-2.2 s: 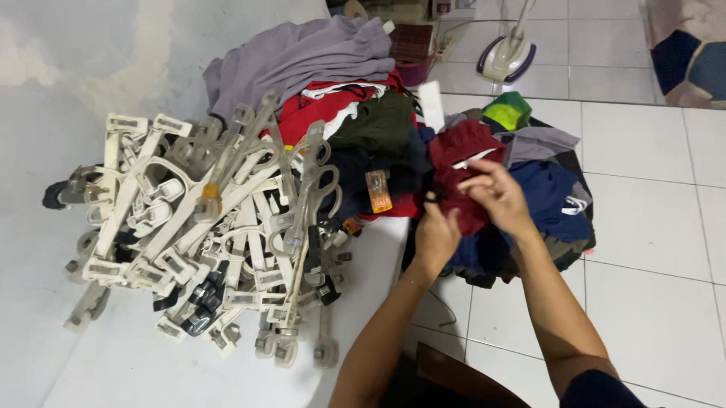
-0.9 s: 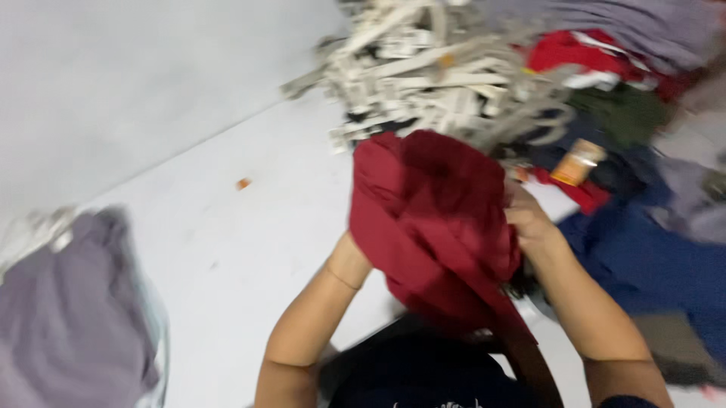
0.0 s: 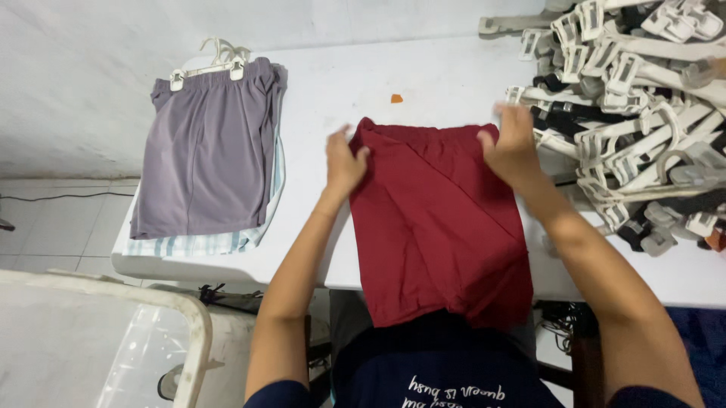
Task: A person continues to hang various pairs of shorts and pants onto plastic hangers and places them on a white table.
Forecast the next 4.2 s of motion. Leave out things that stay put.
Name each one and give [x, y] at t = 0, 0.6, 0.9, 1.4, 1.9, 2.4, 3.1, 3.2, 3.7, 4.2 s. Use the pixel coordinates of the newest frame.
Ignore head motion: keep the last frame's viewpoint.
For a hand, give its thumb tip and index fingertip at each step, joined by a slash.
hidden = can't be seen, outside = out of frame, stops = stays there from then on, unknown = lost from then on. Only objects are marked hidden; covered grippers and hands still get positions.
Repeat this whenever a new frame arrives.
maroon shorts: [440, 221] [438, 229] [436, 223] [442, 199] [441, 201] [447, 204] [445, 205] [446, 200] [446, 201] [423, 206]
left hand: [368, 156]/[353, 134] [391, 173]/[370, 177] [377, 153]/[360, 161] [358, 129]/[357, 140] [375, 208]/[352, 196] [421, 161]/[406, 136] [423, 219]/[411, 189] [403, 206]/[384, 179] [386, 203]/[367, 196] [356, 213]/[329, 188]
right hand: [479, 144]/[495, 121] [437, 248]/[433, 234] [473, 148]/[495, 133] [482, 116]/[503, 99] [489, 185]/[505, 154] [425, 178]/[427, 144] [451, 225]/[459, 190] [461, 223]/[473, 190] [474, 285]/[467, 264] [448, 311]/[440, 287]

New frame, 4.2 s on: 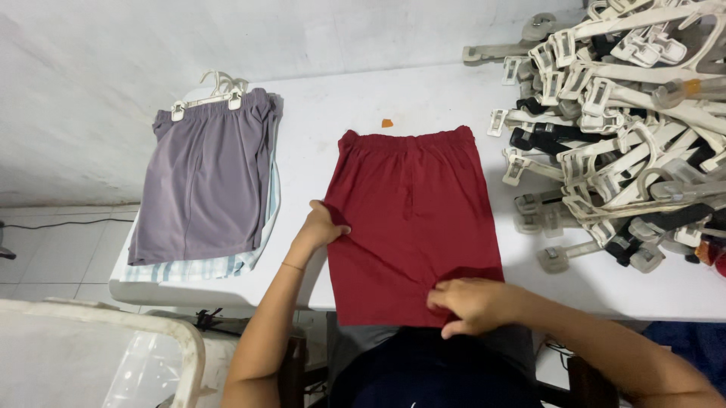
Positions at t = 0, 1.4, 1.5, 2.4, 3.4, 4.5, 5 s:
white plastic clip hanger: hidden hidden hidden hidden [661, 81] [466, 112] [411, 143]
left hand: [348, 235]/[322, 212] [352, 173]/[345, 163] [354, 173]/[342, 162] [571, 186]/[570, 156] [591, 157]/[585, 134] [382, 131]/[384, 122] [335, 141]/[340, 140]
right hand: [439, 331]/[431, 307] [467, 165]/[473, 153] [463, 163]/[468, 155] [584, 171]/[590, 157] [646, 93]/[642, 85] [446, 120]/[441, 123] [346, 150]/[352, 150]

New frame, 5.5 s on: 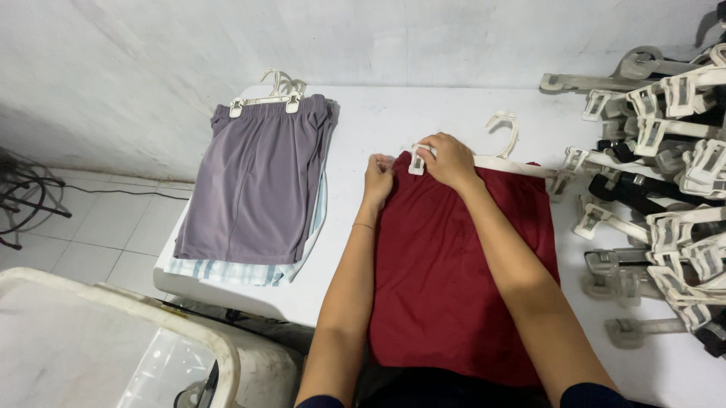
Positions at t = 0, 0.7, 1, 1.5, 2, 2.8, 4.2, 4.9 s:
white plastic clip hanger: [493, 163] [490, 149] [482, 150] [479, 156] [483, 156] [468, 151] stops
left hand: [396, 173]/[393, 162] [408, 181]/[405, 167] [407, 186]/[402, 171] [404, 181]/[398, 171] [404, 177]/[399, 168] [399, 165]/[387, 158] [544, 145]/[545, 141] [546, 150]/[545, 147]
right hand: [419, 159]/[421, 153] [413, 158]/[418, 154] [405, 166]/[408, 163] [404, 167]/[407, 165] [405, 165]/[409, 162] [523, 155]/[536, 149] [531, 179]/[537, 171] [545, 174]/[548, 169]

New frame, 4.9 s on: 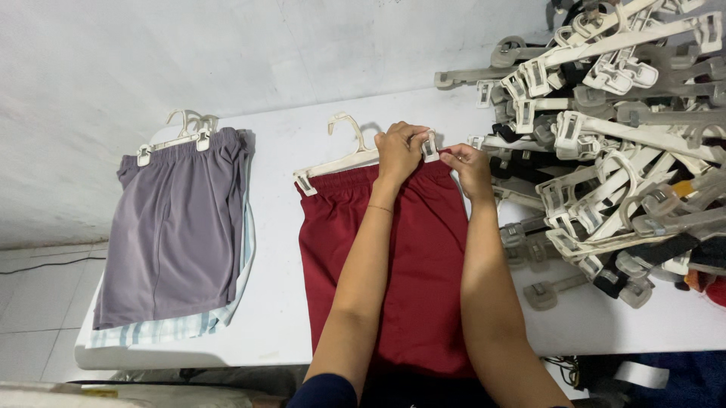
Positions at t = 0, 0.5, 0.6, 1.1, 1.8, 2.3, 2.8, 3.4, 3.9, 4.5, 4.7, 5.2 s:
maroon shorts: [399, 266] [396, 263] [396, 264] [396, 260] [403, 244] [397, 234] [367, 232] [310, 231] [216, 204] [192, 226] [185, 226] [202, 203]
white plastic clip hanger: [365, 156] [369, 159] [368, 160] [371, 158] [385, 147] [381, 136] [367, 129] [304, 131] [210, 110] [187, 130] [179, 132] [190, 130]
left hand: [432, 138]/[431, 136] [438, 144]/[437, 141] [439, 145]/[438, 140] [414, 253]/[403, 220] [368, 373]/[377, 352] [332, 325]/[325, 327] [295, 337]/[279, 332] [229, 358]/[201, 375] [158, 311]/[117, 325] [135, 301]/[93, 325] [140, 283]/[86, 309] [186, 265]/[157, 269]
right hand: [441, 160]/[444, 154] [441, 150]/[445, 145] [442, 148]/[444, 145] [425, 154]/[431, 146] [440, 141]/[444, 136] [444, 140]/[447, 134] [432, 142]/[435, 144] [361, 137]/[363, 134] [260, 110]/[267, 103] [223, 125]/[238, 120] [208, 149]/[215, 121] [201, 258]/[183, 238]

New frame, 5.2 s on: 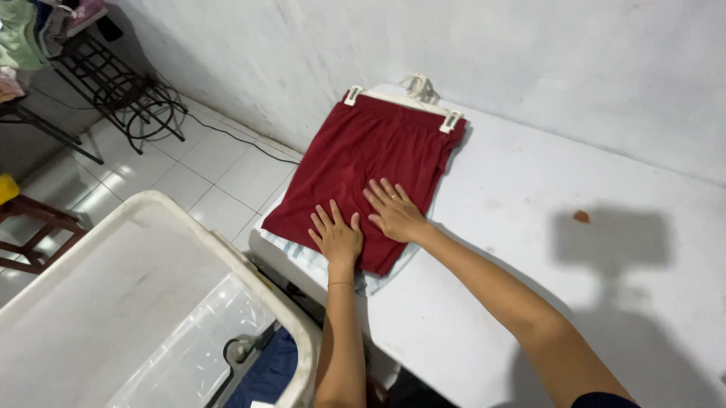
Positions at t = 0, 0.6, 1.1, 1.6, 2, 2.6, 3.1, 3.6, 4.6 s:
left hand: [357, 221]/[332, 209] [417, 279]/[390, 263] outside outside outside outside outside outside outside
right hand: [372, 223]/[366, 197] [418, 328]/[412, 322] outside outside outside outside outside outside outside

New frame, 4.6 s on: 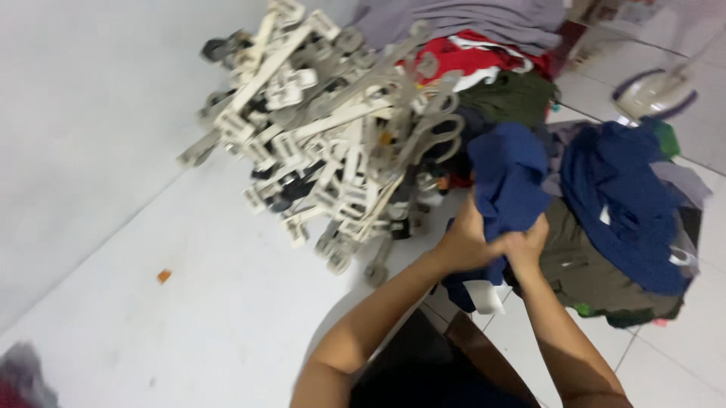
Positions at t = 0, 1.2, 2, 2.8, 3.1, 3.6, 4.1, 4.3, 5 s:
navy shorts with white logo and tag: [505, 198] [236, 342] [238, 343] [200, 360] [210, 348] [210, 383] [254, 343] [258, 331] [232, 340]
left hand: [518, 249]/[495, 194] [188, 349]/[141, 344] [194, 343]/[151, 337] outside/[51, 391] outside/[97, 392] outside [105, 371]/[80, 372] [123, 364]/[109, 375] [150, 369]/[162, 376]
right hand: [513, 231]/[516, 224] [201, 305]/[212, 290] [219, 347]/[206, 318] [258, 394]/[248, 403] [255, 278]/[254, 282] [278, 312]/[258, 294] [229, 257]/[230, 237] [249, 249]/[248, 227] [282, 337]/[295, 329]

